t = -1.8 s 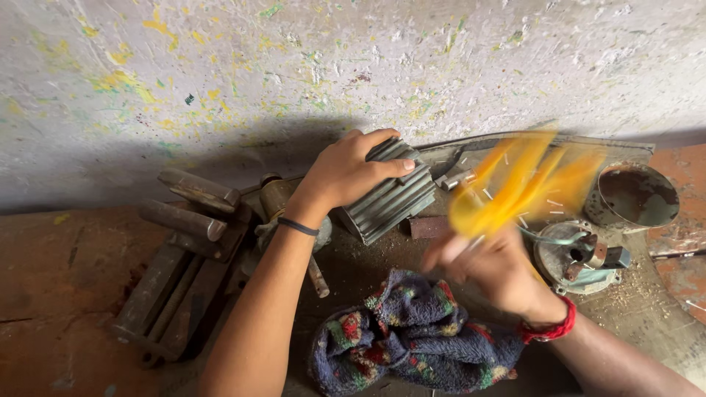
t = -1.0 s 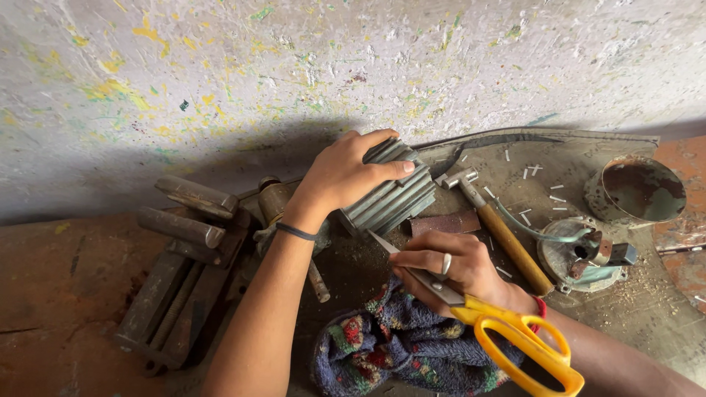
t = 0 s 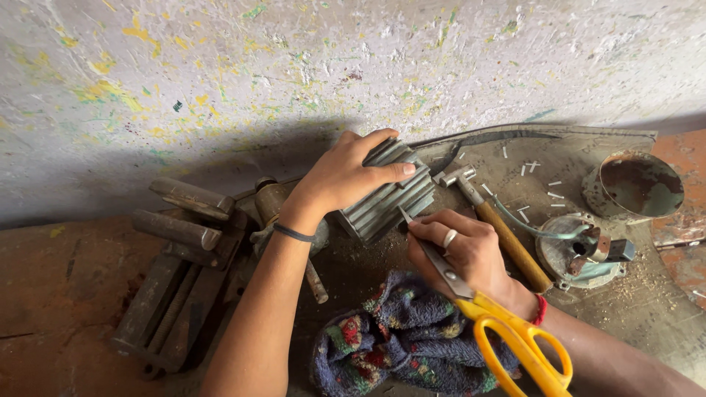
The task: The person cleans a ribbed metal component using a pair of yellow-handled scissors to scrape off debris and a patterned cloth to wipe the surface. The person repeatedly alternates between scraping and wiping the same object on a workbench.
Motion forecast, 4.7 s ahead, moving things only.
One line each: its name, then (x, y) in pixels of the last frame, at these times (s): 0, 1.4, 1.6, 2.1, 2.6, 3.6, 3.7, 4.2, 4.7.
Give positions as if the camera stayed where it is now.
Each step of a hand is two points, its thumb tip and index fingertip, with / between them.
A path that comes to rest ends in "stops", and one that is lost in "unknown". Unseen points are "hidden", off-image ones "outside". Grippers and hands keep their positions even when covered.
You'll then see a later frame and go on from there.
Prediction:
yellow-handled scissors: (475, 305) (491, 305) (487, 300) (495, 283) (493, 285) (534, 257) (517, 273) (521, 272) (497, 299)
right hand: (410, 245)/(407, 231) (424, 243)/(421, 237) (428, 230)/(427, 229) (438, 220)/(437, 222) (435, 228)/(436, 222) (446, 209)/(446, 212) (435, 223)/(436, 226) (441, 220)/(439, 226) (426, 230)/(425, 230)

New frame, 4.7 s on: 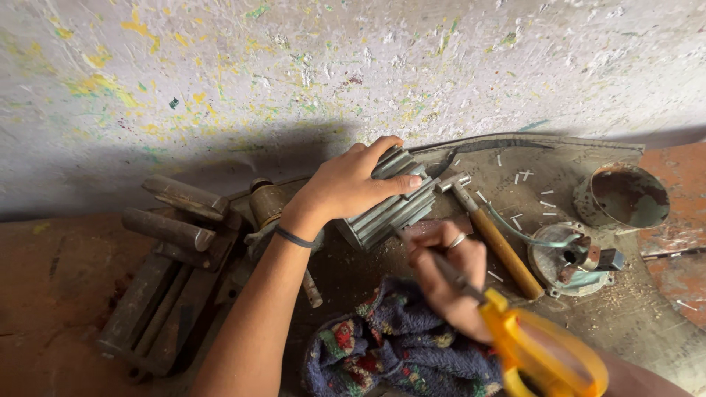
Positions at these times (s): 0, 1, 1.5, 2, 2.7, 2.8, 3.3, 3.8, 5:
yellow-handled scissors: (493, 308) (499, 304) (465, 335) (486, 314) (467, 328) (485, 310) (479, 316) (504, 290) (500, 293)
right hand: (424, 237)/(423, 237) (423, 240)/(421, 246) (405, 260)/(403, 266) (408, 249)/(410, 252) (401, 256)/(403, 262) (410, 250)/(408, 255) (407, 247)/(412, 251) (423, 237)/(425, 242) (425, 227)/(427, 231)

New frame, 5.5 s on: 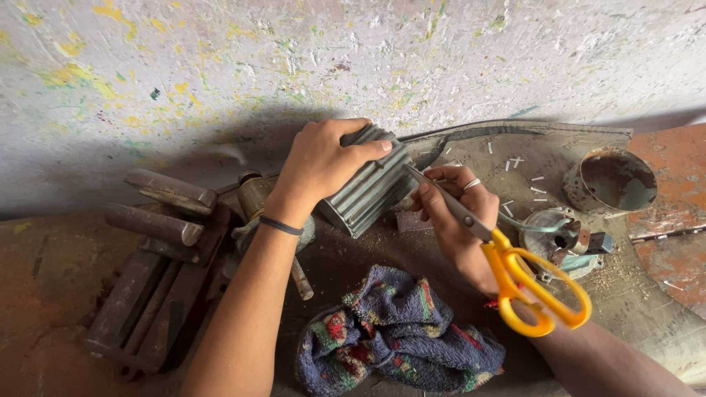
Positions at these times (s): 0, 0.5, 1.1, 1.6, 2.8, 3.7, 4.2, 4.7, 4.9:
yellow-handled scissors: (496, 246) (489, 258) (519, 232) (490, 261) (477, 271) (474, 282) (488, 332) (481, 183) (468, 201)
left hand: (385, 146)/(374, 139) (388, 146)/(376, 136) (390, 147)/(375, 141) (390, 148)/(372, 128) stops
right hand: (424, 183)/(426, 174) (416, 197)/(413, 192) (443, 179)/(432, 190) (412, 204)/(401, 214) (386, 225)/(379, 233) (389, 224)/(386, 229) (420, 269)/(411, 257) (531, 205)/(539, 199) (474, 207)/(469, 181)

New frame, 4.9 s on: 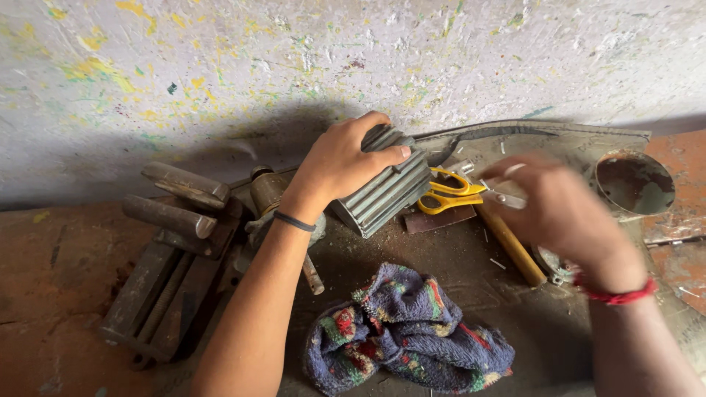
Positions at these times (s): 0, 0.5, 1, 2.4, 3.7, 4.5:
blue patterned cloth: (402, 333) (414, 317) (416, 302) (393, 324) (417, 314) (392, 325)
right hand: (487, 206)/(483, 181) (420, 227)/(424, 215) (411, 199)/(419, 172) (377, 259)/(362, 241) (427, 197)/(420, 176) (383, 271)/(362, 253)

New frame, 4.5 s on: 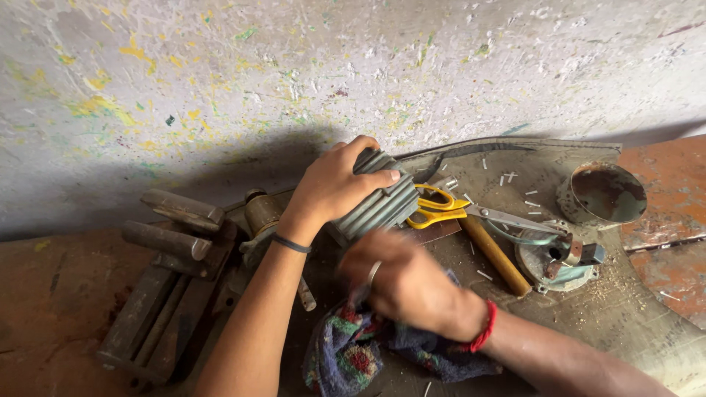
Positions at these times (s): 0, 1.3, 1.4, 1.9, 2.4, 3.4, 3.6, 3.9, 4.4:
yellow-handled scissors: (467, 208) (467, 208) (467, 208) (467, 208) (467, 208) (468, 210) (491, 153) (540, 183) (449, 311)
blue patterned cloth: (384, 339) (385, 344) (399, 334) (396, 333) (380, 338) (393, 327) stops
right hand: (373, 285)/(352, 269) (370, 304)/(354, 285) (389, 248)/(399, 248) (391, 262)/(384, 242) (362, 297)/(347, 283) (487, 214)/(482, 206) (505, 175)/(506, 170) (497, 190)/(480, 185) (397, 302)/(395, 271)

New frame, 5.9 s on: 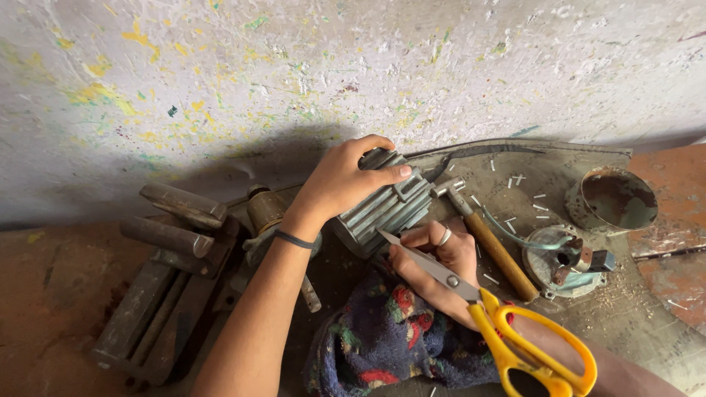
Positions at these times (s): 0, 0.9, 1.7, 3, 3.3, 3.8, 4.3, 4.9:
yellow-handled scissors: (485, 305) (503, 276) (502, 258) (497, 296) (493, 298) (500, 294) (512, 282) (529, 253)
right hand: (396, 250)/(407, 249) (416, 227)/(420, 239) (441, 203)/(443, 213) (429, 220)/(432, 230) (428, 222)/(432, 226) (433, 218)/(434, 228) (433, 221)/(436, 234) (438, 207)/(447, 219)

